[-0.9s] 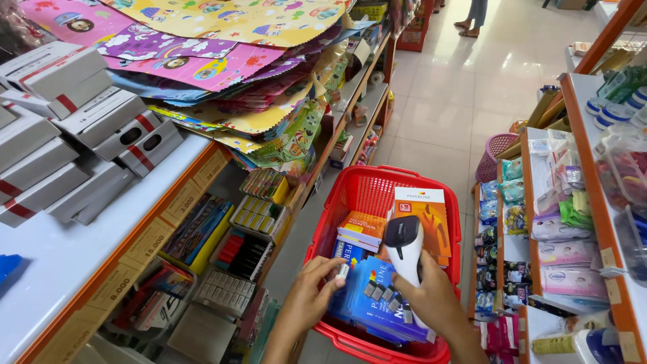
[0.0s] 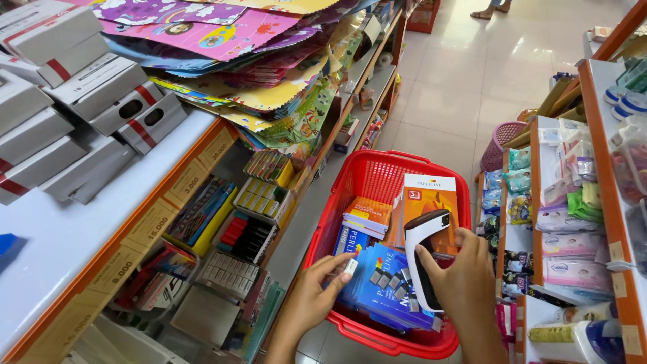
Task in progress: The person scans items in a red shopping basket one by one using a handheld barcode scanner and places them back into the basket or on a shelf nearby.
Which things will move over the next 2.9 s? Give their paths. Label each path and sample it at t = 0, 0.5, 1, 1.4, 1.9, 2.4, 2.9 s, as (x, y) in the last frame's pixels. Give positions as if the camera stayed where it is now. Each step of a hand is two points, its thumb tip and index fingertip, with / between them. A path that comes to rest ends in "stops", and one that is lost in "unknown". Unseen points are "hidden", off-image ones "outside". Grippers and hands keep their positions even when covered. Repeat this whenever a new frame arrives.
small white eraser: (350, 267) (305, 290) (243, 296) hidden hidden hidden (238, 346)
left hand: (348, 273)/(355, 252) (301, 289)/(315, 273) (230, 308)/(250, 295) (230, 319)/(226, 305) (238, 321)/(229, 302) (231, 318)/(226, 305) (245, 323)/(252, 320)
right hand: (419, 250)/(457, 233) (312, 304)/(301, 282) (232, 309)/(232, 293) (219, 287)/(224, 287) (226, 290)/(225, 297) (215, 292)/(212, 295) (216, 298)/(224, 293)

